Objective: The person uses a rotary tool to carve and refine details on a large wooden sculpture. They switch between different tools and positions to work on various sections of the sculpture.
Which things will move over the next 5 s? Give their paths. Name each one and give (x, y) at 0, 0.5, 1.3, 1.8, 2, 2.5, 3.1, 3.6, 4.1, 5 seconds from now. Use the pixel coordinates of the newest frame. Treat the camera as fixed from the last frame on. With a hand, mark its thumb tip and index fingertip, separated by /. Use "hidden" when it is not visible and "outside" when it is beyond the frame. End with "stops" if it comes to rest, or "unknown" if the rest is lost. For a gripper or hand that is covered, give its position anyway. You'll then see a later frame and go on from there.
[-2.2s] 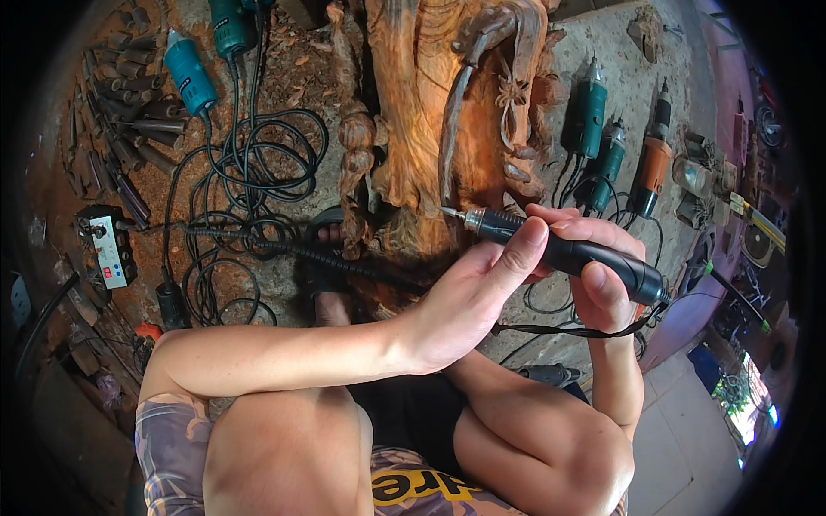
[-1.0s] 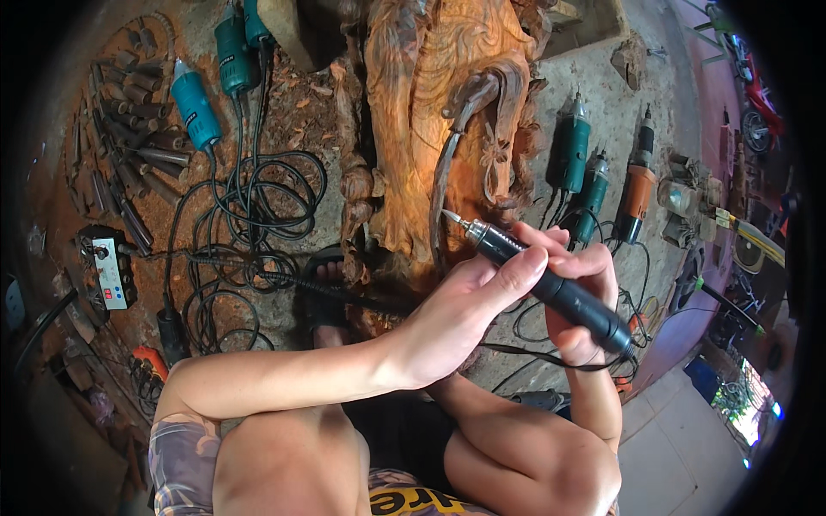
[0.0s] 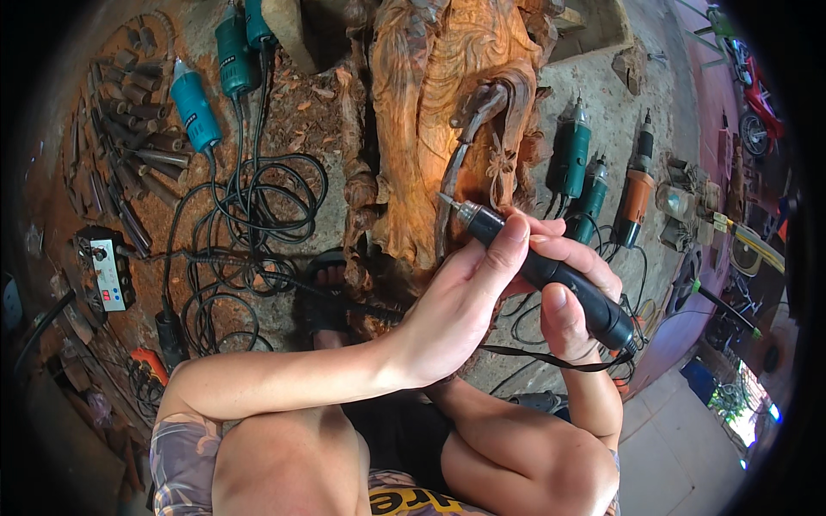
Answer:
black rotary carving handpiece: (543, 270) (552, 258) (558, 253) (547, 337) (542, 316) (551, 284) (550, 274) (547, 357) (732, 419) (465, 408)
left hand: (504, 210)/(555, 227) (511, 194)/(561, 218) (526, 190)/(563, 221) (523, 313)/(543, 291) (510, 289)/(529, 273) (510, 247)/(534, 242) (503, 233)/(534, 234) (519, 325)/(549, 290) unknown
right hand: (549, 296)/(533, 237) (555, 283)/(538, 225) (570, 275)/(546, 217) (552, 363)/(529, 316) (546, 330)/(518, 293) (559, 300)/(526, 257) (555, 288)/(524, 243) (536, 393)/(526, 321) (716, 471)/(750, 318) (445, 394)/(466, 364)

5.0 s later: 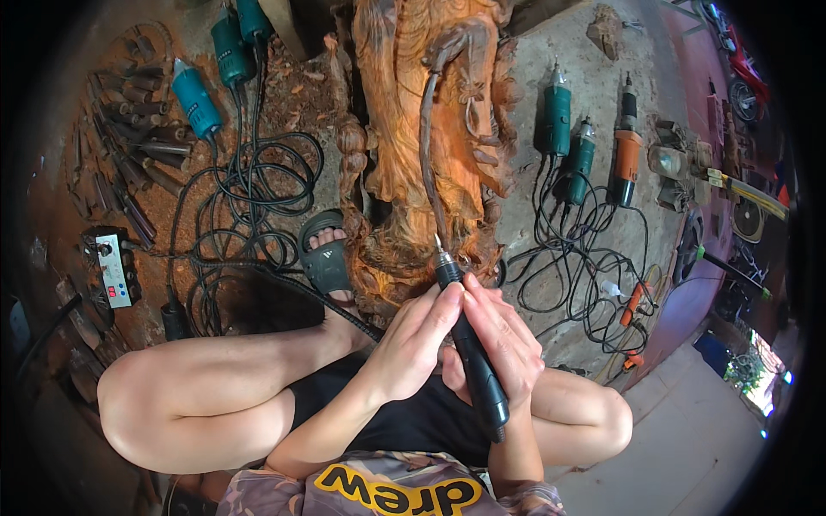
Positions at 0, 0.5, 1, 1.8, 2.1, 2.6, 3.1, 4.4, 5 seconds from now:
black rotary carving handpiece: (471, 348) (462, 342) (459, 345) (459, 350) (455, 351) (458, 313) (460, 300) (434, 408) (64, 414)
left hand: (443, 281)/(492, 297) (437, 278)/(482, 285) (434, 281)/(483, 293) (431, 288)/(482, 300) (434, 286)/(478, 303) (437, 244)/(488, 257) (433, 237)/(476, 257) (427, 339)/(479, 365) unknown
right hand: (448, 335)/(465, 294) (440, 327)/(458, 284) (429, 340)/(458, 287) (439, 340)/(458, 293) (435, 338)/(455, 293) (437, 299)/(453, 253) (437, 285)/(451, 239) (421, 395)/(431, 383) (472, 275)/(492, 256)

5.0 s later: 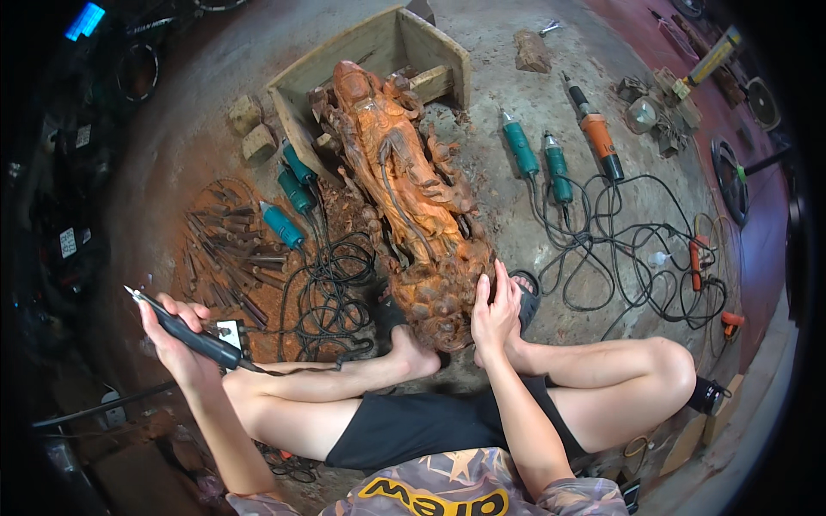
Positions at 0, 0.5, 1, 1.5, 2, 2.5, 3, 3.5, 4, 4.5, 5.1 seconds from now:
black rotary carving handpiece: (191, 337) (211, 257) (467, 264) (432, 207) (424, 207) (426, 201) (427, 208) (431, 213) (436, 208) (438, 211) (407, 205)
left hand: (138, 304)/(169, 311) (166, 195)/(205, 215) (455, 203)/(499, 236) (429, 175)/(469, 215) (417, 171)/(460, 207) (421, 167)/(461, 205) (423, 177)/(462, 210) (425, 181)/(464, 214) (429, 178)/(466, 210) (434, 181)/(468, 213) (412, 170)/(441, 212)
right hand: (482, 280)/(499, 264) (509, 256)/(510, 248) (413, 315)/(469, 253) (417, 219)/(436, 186) unknown

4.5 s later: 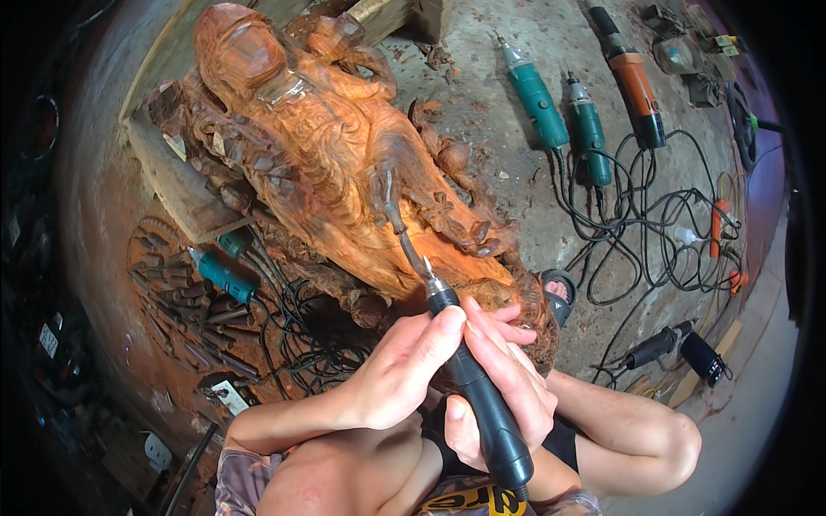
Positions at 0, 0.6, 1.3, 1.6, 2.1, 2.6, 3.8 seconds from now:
black rotary carving handpiece: (475, 387) (416, 382) (417, 386) (442, 397) (449, 401) (454, 403) (417, 381)
left hand: (455, 308)/(512, 333) (408, 300)/(469, 340) (411, 307)/(469, 344) (443, 322)/(482, 366) (447, 322)/(487, 361) (463, 342)/(494, 373) (429, 345)/(435, 379)
right hand: (443, 390)/(471, 321) (396, 363)/(420, 327) (389, 385)/(427, 336) (410, 398)/(454, 349) (426, 394)/(455, 353) (426, 418)/(463, 396) (403, 407)/(381, 378)

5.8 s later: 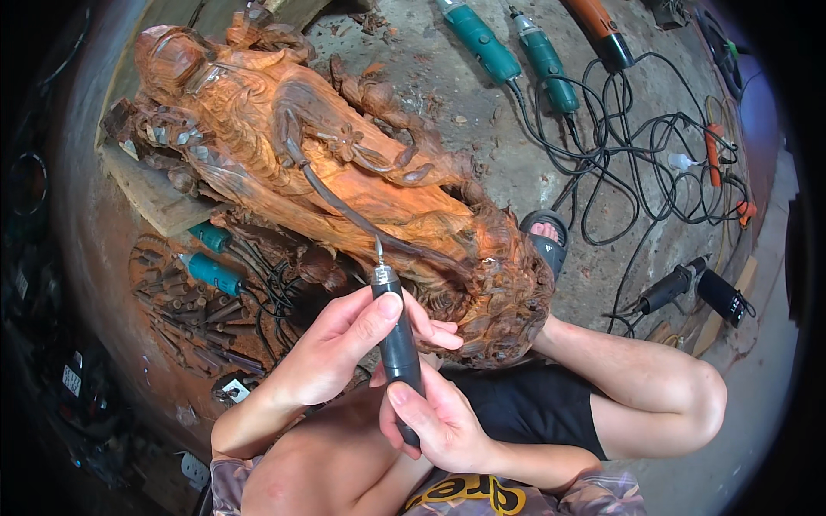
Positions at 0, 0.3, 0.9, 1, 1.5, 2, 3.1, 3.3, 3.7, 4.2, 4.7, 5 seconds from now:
black rotary carving handpiece: (399, 352) (410, 351) (448, 352) (433, 349) (452, 360) (460, 357) (535, 387) (521, 384) (532, 364) (532, 356) stops
left hand: (395, 294)/(427, 330) (411, 289)/(431, 330) (454, 301)/(466, 335) (439, 295)/(455, 332) (459, 305)/(468, 341) (466, 304)/(478, 337) (529, 326)/(571, 340) (526, 336)/(567, 348) (514, 307)/(552, 313) (509, 299)/(548, 307) (505, 293)/(550, 307) (506, 296)/(547, 300)
right hand: (398, 387)/(376, 379) (405, 377)/(382, 374) (441, 380)/(416, 373) (428, 380)/(404, 371) (447, 383)/(419, 381) (462, 380)/(427, 379) (539, 417)/(557, 372) (487, 422)/(535, 407) (510, 390)/(532, 320) (511, 368)/(520, 308) stops

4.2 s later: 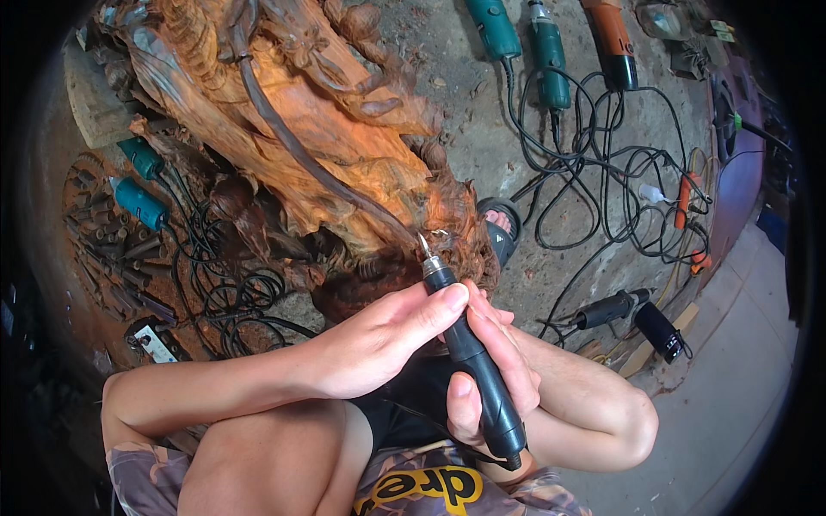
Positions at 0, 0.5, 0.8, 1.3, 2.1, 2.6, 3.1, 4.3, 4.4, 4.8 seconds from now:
black rotary carving handpiece: (474, 361) (470, 358) (468, 358) (463, 355) (477, 355) (463, 367) (457, 357) (413, 366) (403, 364) (355, 354)
left hand: (458, 290)/(497, 307) (455, 281)/(499, 307) (455, 286)/(497, 299) (444, 280)/(493, 292) (452, 279)/(497, 292) (441, 281)/(490, 299) (439, 272)/(491, 300) (404, 275)/(444, 311) (390, 272)/(431, 304) (332, 247)/(392, 287)

